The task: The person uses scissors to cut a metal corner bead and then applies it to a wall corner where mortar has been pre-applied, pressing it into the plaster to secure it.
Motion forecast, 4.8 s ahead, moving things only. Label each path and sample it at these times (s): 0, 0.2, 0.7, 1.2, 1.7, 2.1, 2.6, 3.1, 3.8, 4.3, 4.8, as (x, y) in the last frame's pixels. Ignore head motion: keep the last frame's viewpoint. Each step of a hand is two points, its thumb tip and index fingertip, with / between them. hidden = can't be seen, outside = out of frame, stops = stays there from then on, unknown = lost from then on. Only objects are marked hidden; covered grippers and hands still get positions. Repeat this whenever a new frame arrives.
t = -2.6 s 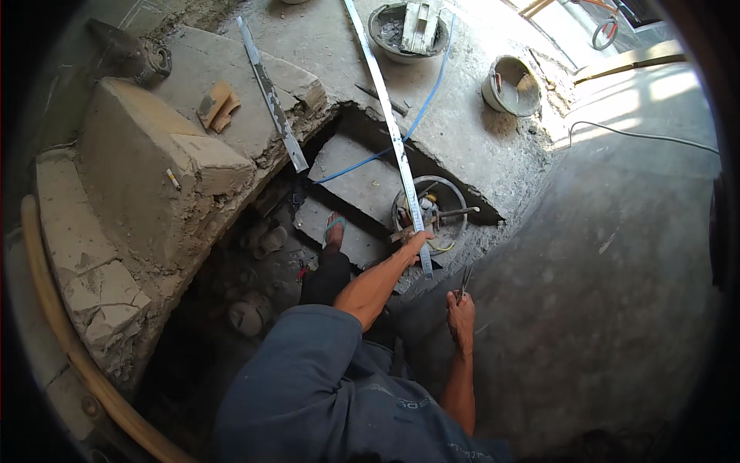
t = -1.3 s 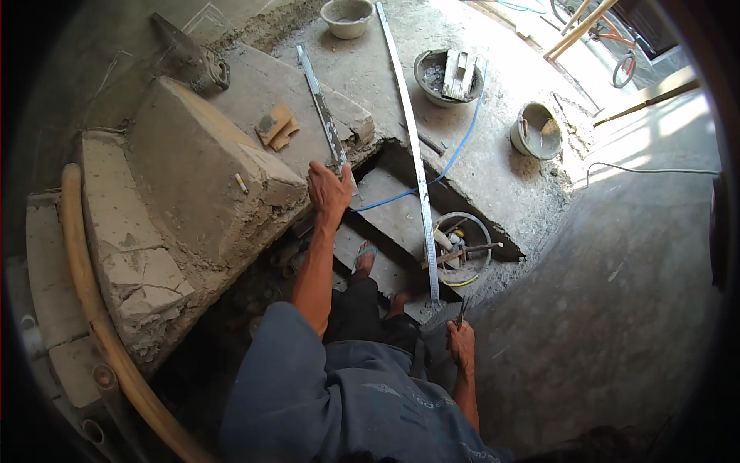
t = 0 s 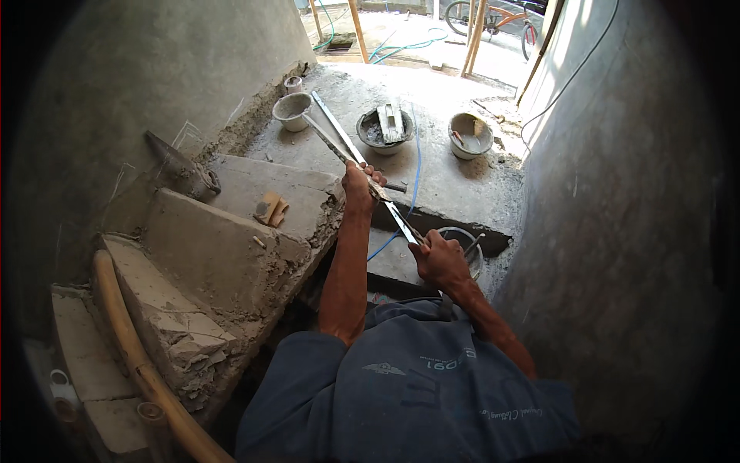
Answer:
left hand: (349, 160)/(363, 164) (352, 160)/(366, 167) (352, 166)/(368, 169) (347, 165)/(364, 168) (347, 167)/(363, 172) (363, 171)/(377, 185) (366, 174)/(381, 182) (365, 170)/(385, 177) (359, 177)/(376, 181) (356, 174)/(379, 181) (352, 181)/(372, 187)
right hand: (414, 245)/(431, 249) (414, 243)/(430, 244) (422, 247)/(437, 248) (420, 247)/(435, 248) (418, 246)/(436, 244) (408, 246)/(423, 244) (398, 249)/(414, 263) (404, 241)/(419, 254) (412, 251)/(424, 255) (409, 245)/(419, 257) (402, 249)/(412, 257)

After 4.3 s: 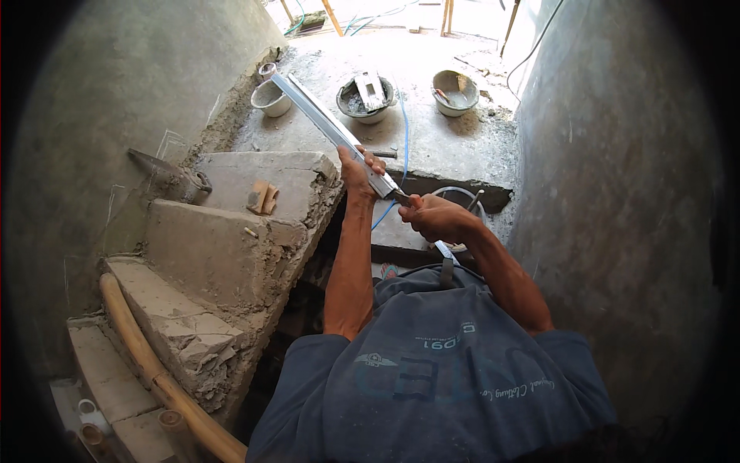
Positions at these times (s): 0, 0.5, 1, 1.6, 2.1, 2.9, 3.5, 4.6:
long metal corner bead strip: (353, 139) (353, 139) (353, 139) (353, 139) (353, 139) (333, 123) (346, 128) (324, 49)
short metal corner bead strip: (332, 132) (318, 139) (301, 157) (267, 154) (240, 161) (217, 156) (251, 123) (166, 104)
orange-handled scissors: (405, 200) (400, 203) (441, 202) (404, 212) (309, 172) (286, 174) stops
left hand: (336, 147)/(361, 149) (332, 154)/(354, 157) (299, 160)/(314, 156) (274, 173)/(287, 176) (254, 200)/(278, 199) (235, 190)/(261, 193) (276, 165)/(294, 175) (208, 124)/(229, 130)
right hand: (399, 210)/(412, 222) (392, 216)/(405, 223) (441, 219)/(452, 229) (403, 204)/(406, 210) (312, 180)/(311, 164) (383, 181)/(395, 170) (404, 207)/(412, 193) (333, 74)/(318, 60)

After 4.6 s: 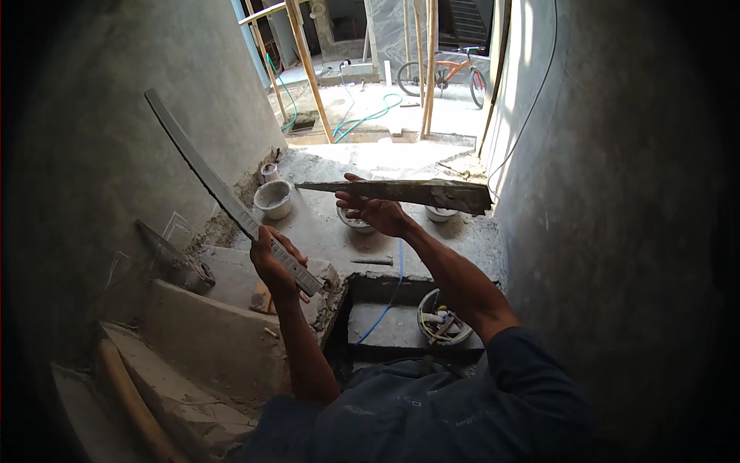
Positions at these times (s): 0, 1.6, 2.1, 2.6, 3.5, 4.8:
long metal corner bead strip: (399, 192) hidden hidden (635, 364) (508, 317) (467, 322)
short metal corner bead strip: (222, 194) (363, 113) (395, 153) (418, 185) (405, 87) (423, 125)
left hand: (263, 227)/(281, 236) (359, 117)/(386, 135) (393, 157)/(416, 165) (413, 187)/(437, 191) (471, 179)/(457, 186) (477, 272)/(454, 256)

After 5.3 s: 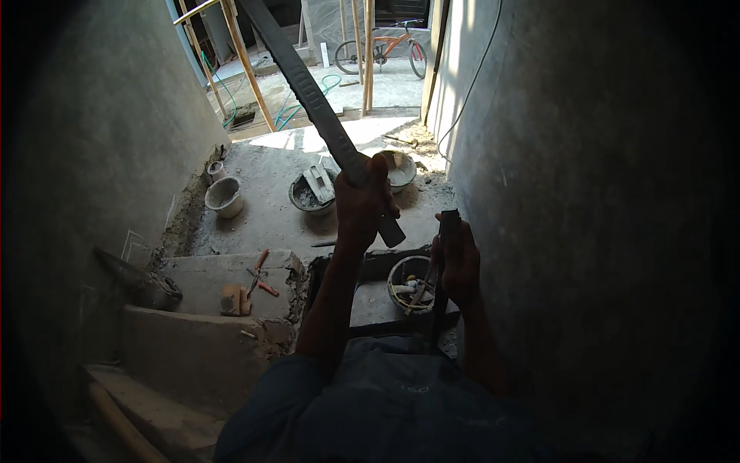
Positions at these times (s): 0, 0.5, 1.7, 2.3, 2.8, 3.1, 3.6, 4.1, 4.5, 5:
long metal corner bead strip: (444, 278) (417, 277) (404, 261) (401, 257) (407, 262) (406, 263) (410, 270) (408, 275) (402, 271) (415, 286)
short metal corner bead strip: (317, 110) (269, 143) (282, 145) (273, 147) (276, 151) (293, 147) (291, 142) (275, 124) (279, 102) (289, 90)
left hand: (393, 163)/(387, 181) (293, 171)/(318, 174) (290, 165)/(316, 162) (281, 169)/(307, 165) (290, 169)/(318, 165) (305, 168)/(332, 157) (312, 162)/(337, 160) (302, 154)/(333, 158) (300, 143)/(329, 152) (307, 139)/(334, 141)
right hand: (454, 232)/(439, 222) (423, 230)/(406, 223) (408, 215)/(385, 211) (397, 216)/(379, 211) (409, 215)/(392, 211) (396, 219)/(390, 223) (394, 220)/(391, 229) (382, 224)/(382, 222) (369, 232)/(368, 219) (371, 225)/(372, 230)

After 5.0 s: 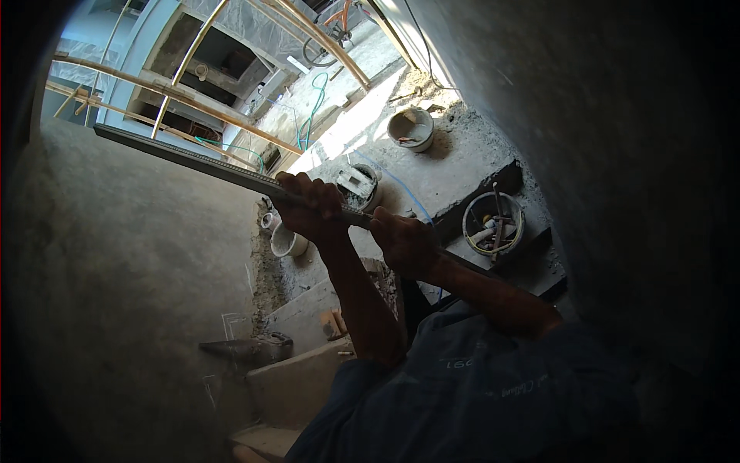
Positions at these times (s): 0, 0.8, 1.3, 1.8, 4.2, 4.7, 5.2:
long metal corner bead strip: (451, 257) (458, 257) (458, 256) (457, 259) (618, 224) hidden hidden
short metal corner bead strip: (225, 171) (241, 180) (251, 187) (252, 164) hidden hidden hidden
left hand: (273, 190)/(288, 180) (274, 193)/(290, 189) (276, 191)/(292, 200) (280, 181)/(294, 184) unknown
right hand: (375, 223)/(382, 224) (372, 229)/(383, 228) (369, 229)/(379, 227) (367, 236)/(377, 231) unknown

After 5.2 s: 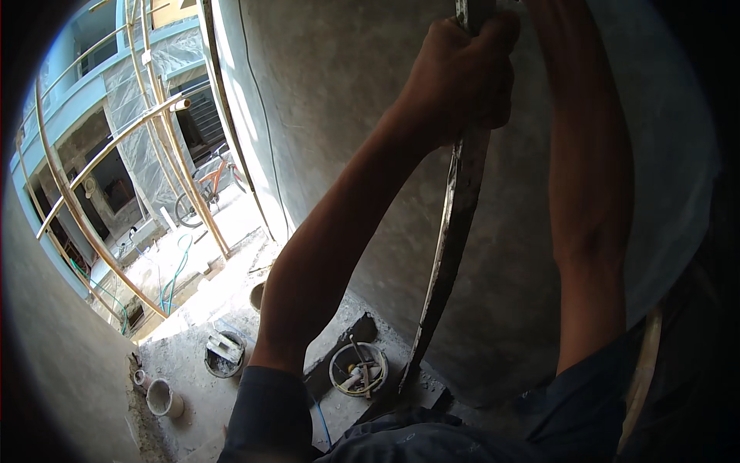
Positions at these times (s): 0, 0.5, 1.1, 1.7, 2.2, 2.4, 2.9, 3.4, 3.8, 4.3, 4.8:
long metal corner bead strip: (456, 226) (455, 229) (464, 238) (451, 223) (461, 213) (464, 209) (463, 198) (472, 201) (472, 205) (472, 205) (477, 204)
left hand: (512, 19)/(502, 62) (509, 29)/(493, 72) (468, 252)/(476, 240) (485, 223)/(457, 255) (491, 217)/(467, 247) (492, 213)/(469, 243) (493, 205)/(469, 231) (499, 206)/(482, 230) (499, 207)/(478, 234) (501, 204)/(478, 232) (505, 202)/(483, 230)

